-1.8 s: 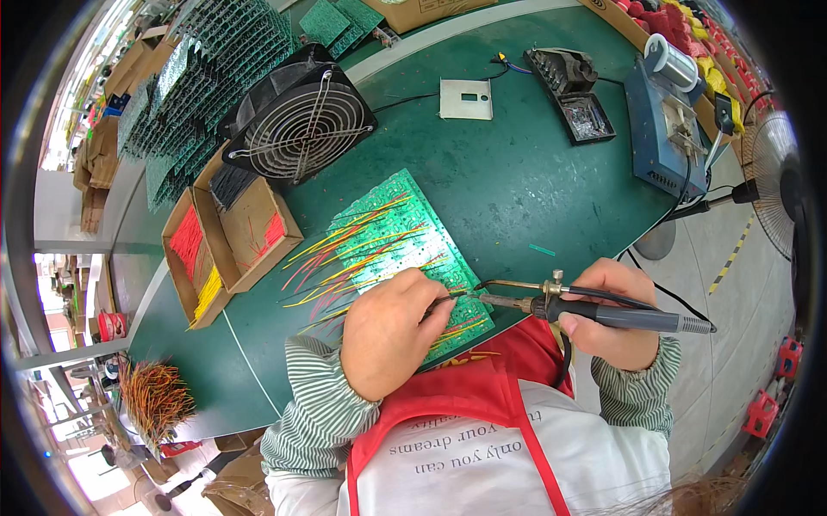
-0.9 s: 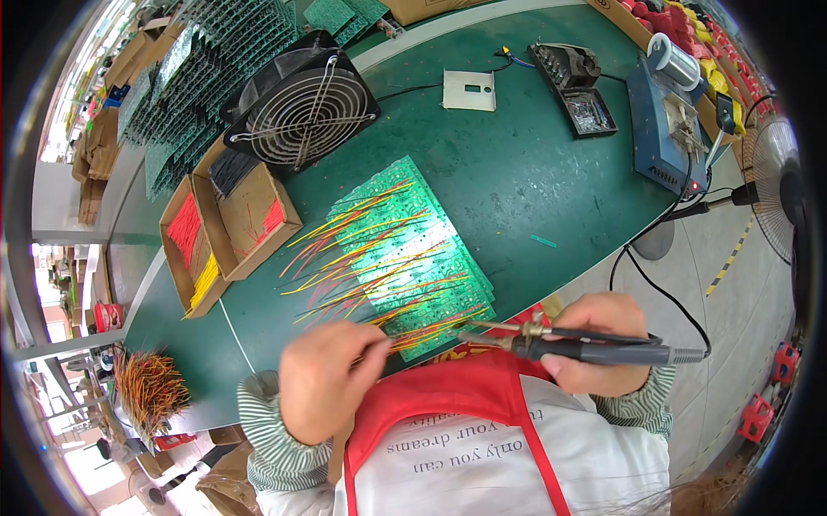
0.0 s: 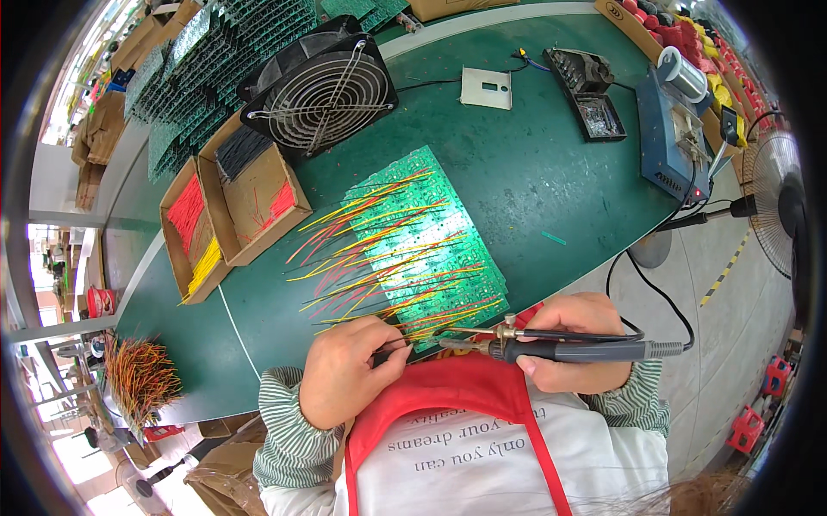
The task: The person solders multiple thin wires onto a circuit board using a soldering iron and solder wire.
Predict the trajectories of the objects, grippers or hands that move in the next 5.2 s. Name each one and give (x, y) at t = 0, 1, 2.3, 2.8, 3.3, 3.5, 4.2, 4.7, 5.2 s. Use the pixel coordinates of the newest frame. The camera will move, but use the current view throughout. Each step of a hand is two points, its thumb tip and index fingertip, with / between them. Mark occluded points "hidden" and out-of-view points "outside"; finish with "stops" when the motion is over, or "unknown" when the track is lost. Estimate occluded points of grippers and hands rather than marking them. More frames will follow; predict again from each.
soldering iron with solder feed tube: (562, 350) (578, 343) (610, 332) (624, 329) (619, 326) (618, 325) (621, 281) (597, 243) (588, 231)
small bunch of black wires: (385, 353) (412, 341) (446, 325) (469, 311) (475, 309) (476, 308) (288, 335) (248, 151) hidden
left hand: (402, 354)/(394, 345) (429, 342)/(422, 333) (450, 330)/(447, 321) (466, 315)/(463, 307) (477, 318)/(472, 310) (476, 316)/(470, 308) (307, 339)/(305, 330) (249, 160)/(249, 158) (286, 194)/(285, 192)
right hand: (522, 360)/(534, 344) (544, 351)/(554, 332) (579, 342)/(589, 320) (595, 338)/(607, 316) (590, 334)/(600, 315) (590, 336)/(599, 315) (596, 289)/(605, 268) (571, 253)/(578, 234) (561, 241)/(569, 223)

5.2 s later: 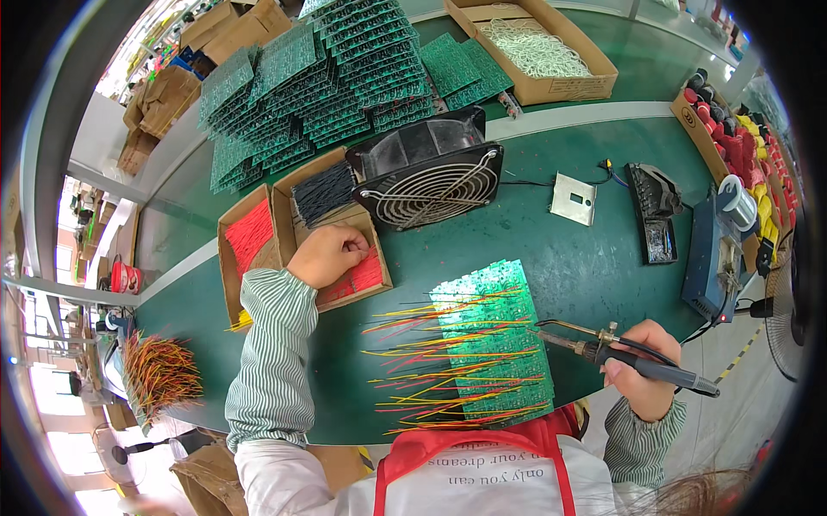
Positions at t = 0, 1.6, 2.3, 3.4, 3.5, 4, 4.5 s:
soldering iron with solder feed tube: (631, 362) (633, 363) (595, 353) (583, 340) (589, 339) (587, 337) (610, 335)
small bunch of red wires: (357, 255) (350, 252) (436, 317) (419, 319) (413, 311) (445, 314) (470, 310)
left hand: (363, 254)/(360, 250) (353, 256)/(355, 248) (438, 321)/(434, 312) (433, 325)/(428, 318) (428, 317)/(423, 311) (457, 318)/(450, 312) (473, 314)/(465, 310)
right hand: (609, 368)/(619, 352) (608, 365)/(616, 350) (563, 354)/(573, 336) (550, 343)/(560, 327) (556, 342)/(565, 325) (553, 339)/(562, 325) (578, 338)/(587, 323)

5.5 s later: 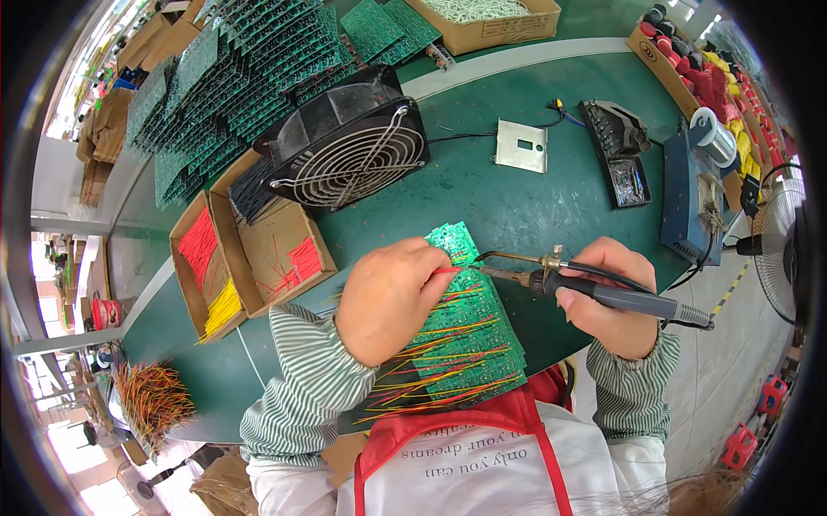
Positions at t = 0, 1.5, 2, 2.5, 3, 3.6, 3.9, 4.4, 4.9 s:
soldering iron with solder feed tube: (597, 293) (534, 348) (550, 346) (558, 341) (576, 340) (580, 333) (592, 335) (608, 331) (608, 328)
small bunch of red wires: (446, 271) (384, 333) (379, 330) (412, 323) (404, 316) (440, 312) (439, 314) (465, 299) (462, 300)
left hand: (449, 276)/(442, 270) (395, 335)/(389, 329) (388, 329)/(380, 325) (417, 328)/(411, 323) (402, 324)/(399, 316) (444, 317)/(436, 311) (438, 318)/(433, 310) (463, 307)/(456, 300) (463, 307)/(454, 300)
right hand: (563, 296)/(571, 279) (496, 355)/(508, 338) (513, 351)/(525, 334) (520, 346)/(534, 330) (542, 345)/(556, 329) (547, 338)/(560, 322) (559, 339)/(570, 322) (577, 333)/(587, 316) (575, 331)/(586, 313)

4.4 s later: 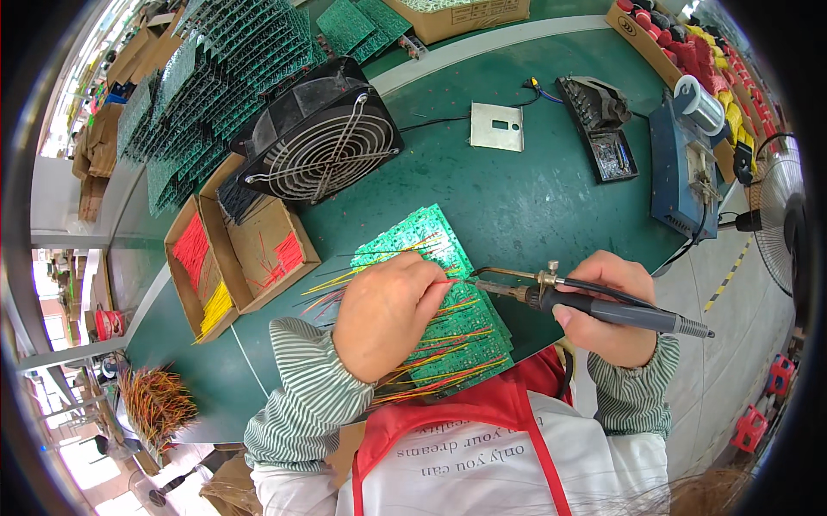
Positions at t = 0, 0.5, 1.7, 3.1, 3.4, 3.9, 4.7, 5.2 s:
soldering iron with solder feed tube: (594, 307) (594, 304) (538, 358) (557, 349) (572, 349) (579, 342) (603, 337) (609, 338)
small bunch of red wires: (445, 281) (442, 283) (386, 346) (412, 336) (405, 326) (436, 325) (461, 315) (464, 315)
left hand: (442, 290)/(436, 283) (442, 289)/(433, 283) (394, 348)/(389, 342) (415, 340)/(409, 336) (405, 333)/(400, 328) (437, 331)/(431, 326) (459, 321)/(452, 316) (460, 321)/(453, 317)
right hand: (561, 311)/(571, 292) (558, 309)/(570, 289) (499, 368)/(508, 348) (520, 356)/(533, 337) (539, 355)/(551, 336) (542, 348)/(556, 331) (571, 341)/(583, 324) (577, 344)/(590, 324)

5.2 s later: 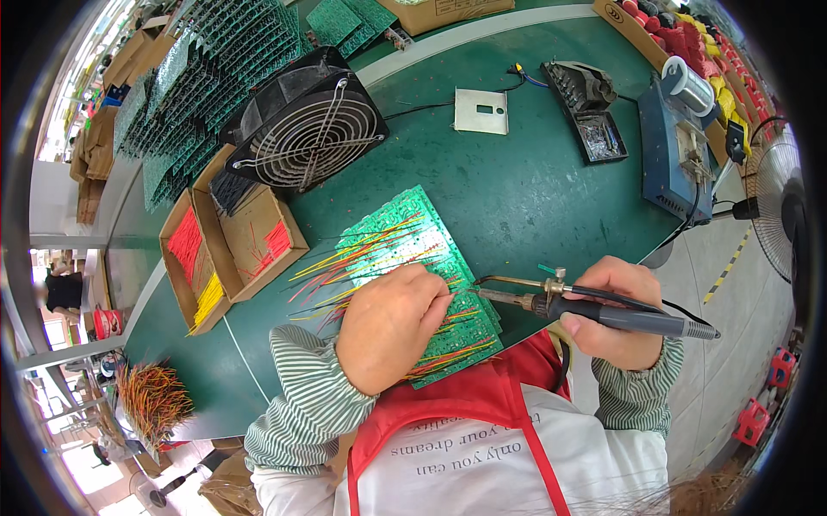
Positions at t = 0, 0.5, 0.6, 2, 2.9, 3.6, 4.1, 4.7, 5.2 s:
soldering iron with solder feed tube: (600, 313) (547, 364) (537, 366) (589, 296) (596, 279) (623, 243) (601, 237) (626, 262) (632, 262)
small bunch of red wires: (448, 295) (389, 354) (391, 356) hidden hidden hidden hidden hidden hidden
roll of tape: hidden hidden hidden hidden (138, 220) (156, 210) (119, 246) hidden hidden
left hand: (445, 301)/(438, 297) (395, 358)/(392, 354) (395, 360)/(390, 355) (288, 225)/(281, 217) (214, 227)/(212, 225) (173, 213)/(157, 207) (129, 255)/(122, 251) unknown
right hand: (566, 321)/(579, 300) (512, 373)/(523, 354) (500, 379)/(512, 360) (549, 306)/(560, 288) (565, 283)/(578, 264) (609, 242)/(622, 231) (588, 244)/(601, 236) (605, 262)/(614, 248) (609, 261)/(617, 246)

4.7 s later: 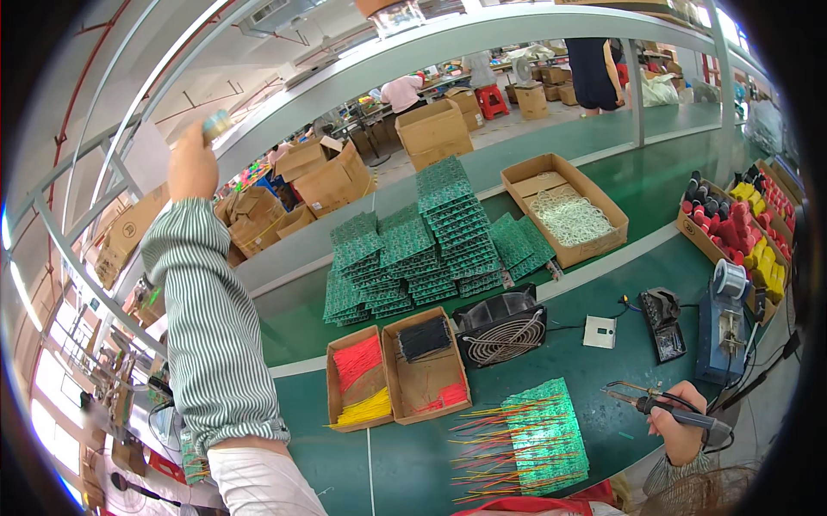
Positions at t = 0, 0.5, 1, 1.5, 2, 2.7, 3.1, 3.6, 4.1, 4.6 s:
soldering iron with solder feed tube: (669, 410) (672, 409) (642, 432) (632, 458) (611, 474) (616, 467) (641, 442) (643, 434) (642, 435) (645, 450)
small bunch of red wires: hidden hidden hidden hidden hidden hidden hidden (445, 388) (432, 363) (445, 394)
left hand: (202, 145)/(197, 120) (243, 172)/(242, 138) (501, 461)/(500, 456) (513, 482)/(513, 475) (513, 481)/(510, 475) (514, 483)/(510, 476) (451, 406)/(447, 403) (445, 385)/(443, 382) (436, 366)/(437, 366) (447, 394)/(443, 391)
right hand: (657, 412)/(663, 405) (659, 411)/(665, 403) (627, 439)/(636, 425) (615, 468)/(625, 451) (589, 483)/(597, 472) (595, 476)/(604, 463) (627, 452)/(633, 437) (629, 443)/(635, 428) (628, 442)/(634, 429) (629, 458)/(637, 442)

